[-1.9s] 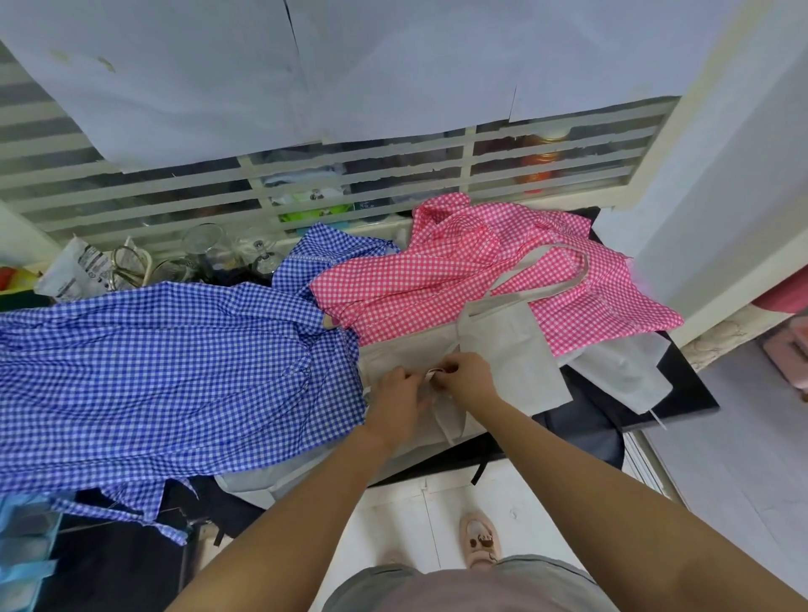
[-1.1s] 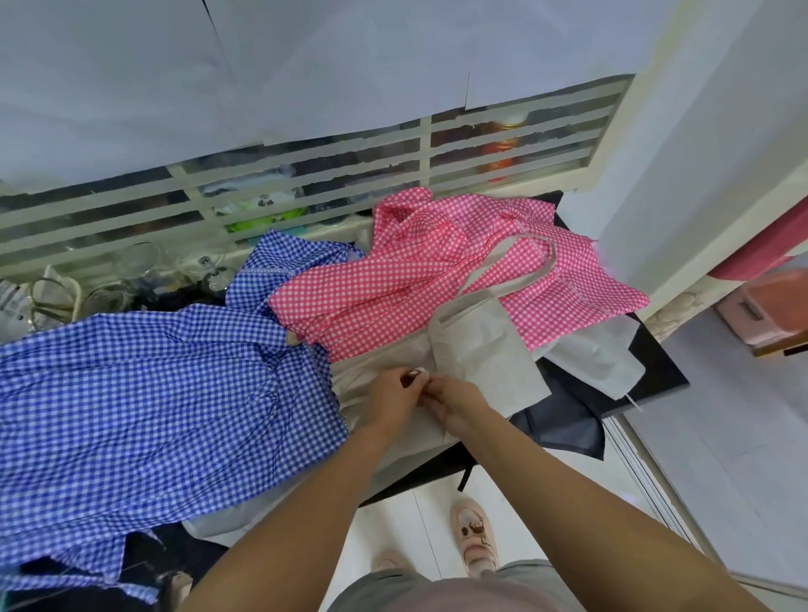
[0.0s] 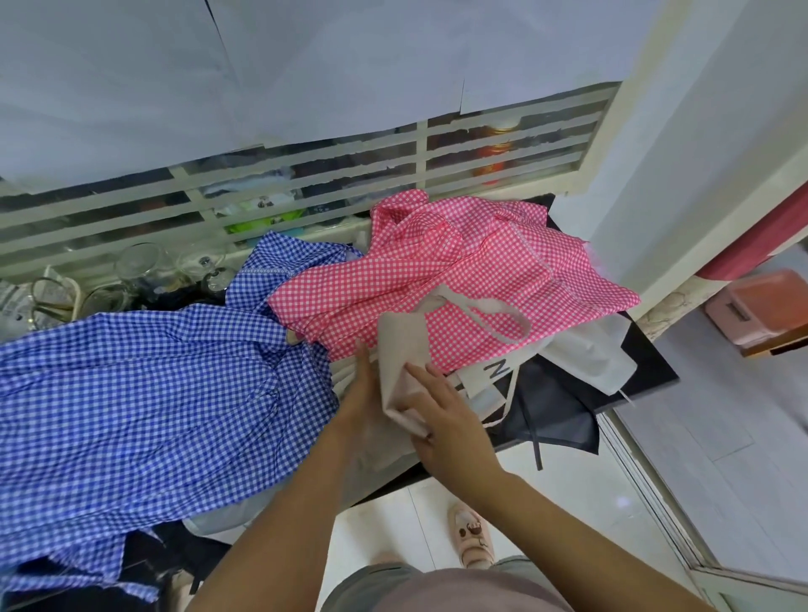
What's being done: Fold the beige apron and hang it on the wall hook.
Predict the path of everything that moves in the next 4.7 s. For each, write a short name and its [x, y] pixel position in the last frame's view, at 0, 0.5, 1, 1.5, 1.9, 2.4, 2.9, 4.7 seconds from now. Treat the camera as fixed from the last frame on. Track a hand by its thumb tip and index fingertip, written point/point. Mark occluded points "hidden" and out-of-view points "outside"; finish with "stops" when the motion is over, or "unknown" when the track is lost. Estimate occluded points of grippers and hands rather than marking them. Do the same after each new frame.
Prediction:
plain beige apron: [403, 366] [386, 396] [390, 405] [377, 389] [379, 376] [399, 405] [397, 357] [388, 355]
left hand: [373, 338]/[404, 363] [365, 362]/[374, 378] [359, 370]/[360, 385] [375, 396]/[349, 415] [378, 387]/[368, 395] [386, 385]/[398, 367] [355, 333]/[360, 319] [312, 321]/[360, 317]
right hand: [412, 433]/[399, 405] [443, 433]/[403, 382] [422, 464]/[405, 417] [396, 477]/[380, 402] [388, 472]/[377, 384] [417, 367]/[390, 298] [421, 338]/[427, 326] [397, 296]/[382, 309]

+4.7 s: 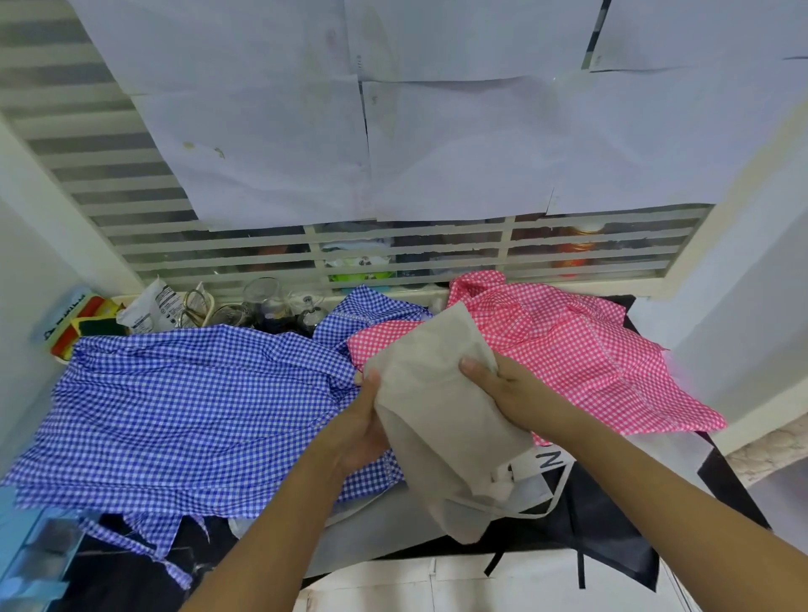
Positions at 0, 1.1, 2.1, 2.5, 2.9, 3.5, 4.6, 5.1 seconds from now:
plain beige apron: [442, 410] [462, 431] [464, 467] [458, 463] [468, 451] [461, 437] [471, 424] [473, 445]
left hand: [386, 364]/[424, 372] [428, 444]/[439, 425] [447, 490]/[449, 494] [426, 451]/[417, 477] [463, 444]/[440, 448] [449, 413]/[447, 400] [456, 428]/[463, 412] [443, 400]/[478, 431]
right hand: [460, 359]/[445, 368] [493, 444]/[468, 430] [501, 482]/[497, 477] [492, 445]/[491, 443] [500, 437]/[502, 442] [483, 422]/[492, 403] [481, 421]/[471, 397] [486, 432]/[464, 420]

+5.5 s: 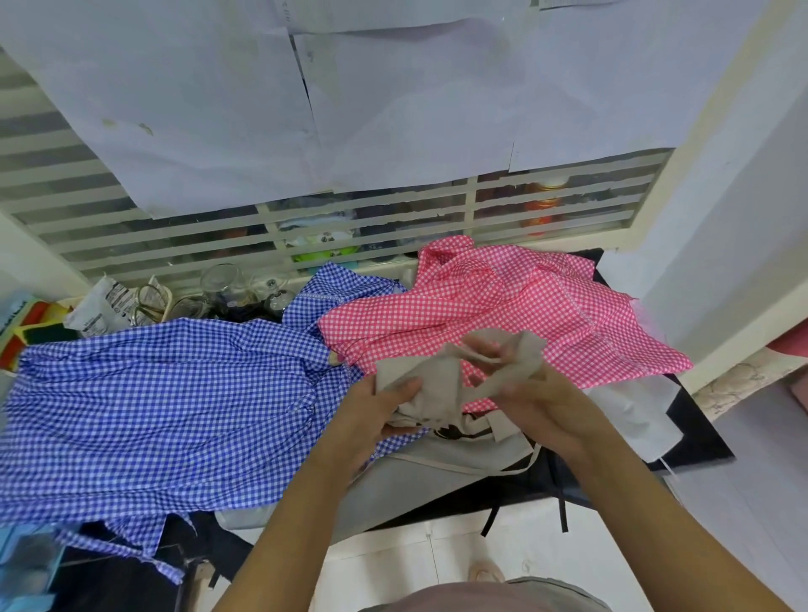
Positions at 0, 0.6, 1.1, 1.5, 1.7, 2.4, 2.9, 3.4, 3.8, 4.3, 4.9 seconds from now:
plain beige apron: [429, 389] [419, 349] [457, 340] [461, 361] [463, 361] [470, 355] [474, 339] [464, 329] [487, 376] [400, 270] [495, 436]
left hand: [418, 381]/[418, 373] [420, 363]/[422, 313] [463, 344]/[466, 318] [477, 380]/[463, 346] [480, 377]/[465, 350] [467, 328]/[482, 330] [470, 324]/[470, 305] [478, 306]/[489, 298] [496, 364]/[517, 339] [390, 263]/[415, 254] [505, 421]/[519, 408]
right hand: [488, 395]/[473, 361] [538, 334]/[532, 309] [450, 362]/[455, 348] [459, 400]/[469, 382] [463, 401]/[483, 377] [478, 343]/[488, 374] [515, 377]/[515, 322] [528, 364]/[516, 354] [517, 324]/[510, 321] [575, 297]/[548, 269] [544, 263]/[562, 311]

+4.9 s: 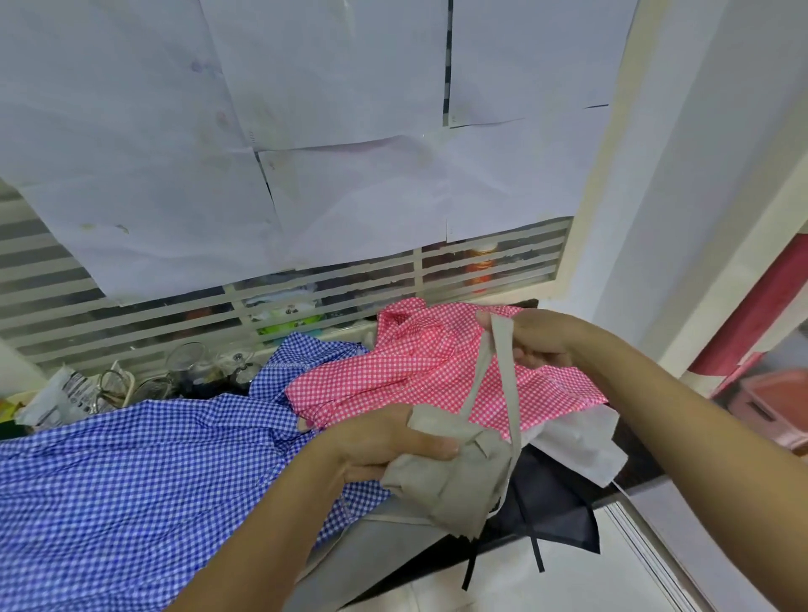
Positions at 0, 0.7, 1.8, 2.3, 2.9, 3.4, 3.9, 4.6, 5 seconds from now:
plain beige apron: [452, 469] [394, 396] [411, 327] [444, 355] [450, 368] [433, 371] [407, 331] [294, 304] [28, 362]
left hand: [457, 452]/[469, 440] [383, 383]/[394, 395] [390, 321]/[407, 307] [442, 353]/[451, 322] [454, 366]/[451, 352] [441, 361]/[427, 363] [387, 293]/[392, 296] [262, 284]/[278, 276] [8, 339]/[34, 331]
right hand: [474, 315]/[495, 353] [421, 382]/[429, 407] unknown

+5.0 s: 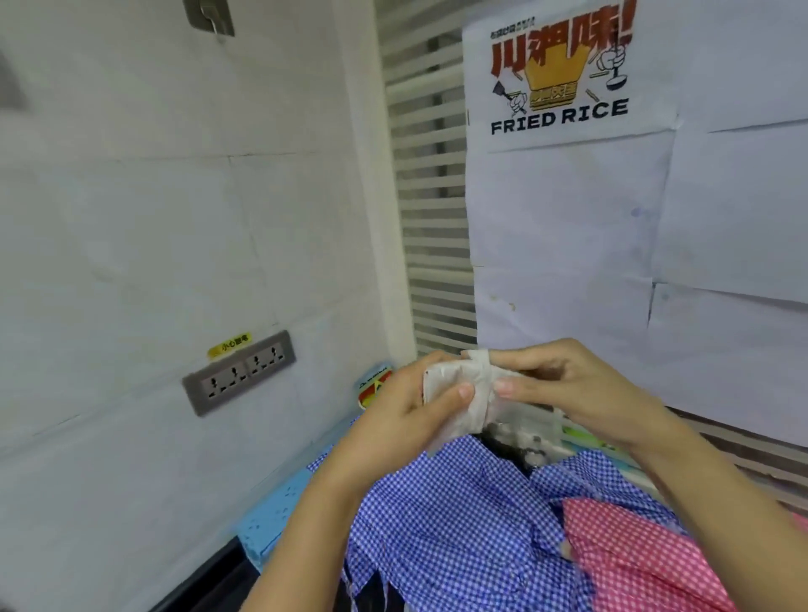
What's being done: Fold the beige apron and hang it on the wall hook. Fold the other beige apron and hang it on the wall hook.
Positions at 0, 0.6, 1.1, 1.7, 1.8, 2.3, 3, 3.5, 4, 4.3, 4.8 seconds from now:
plain beige apron: [470, 396] [149, 243] [45, 123] outside outside outside outside outside outside outside outside
left hand: [470, 380]/[477, 378] [142, 211]/[178, 233] [50, 118]/[48, 105] outside outside outside outside outside outside outside outside
right hand: [491, 388]/[463, 361] [164, 217]/[133, 189] [51, 82]/[76, 100] outside outside outside outside outside outside outside outside

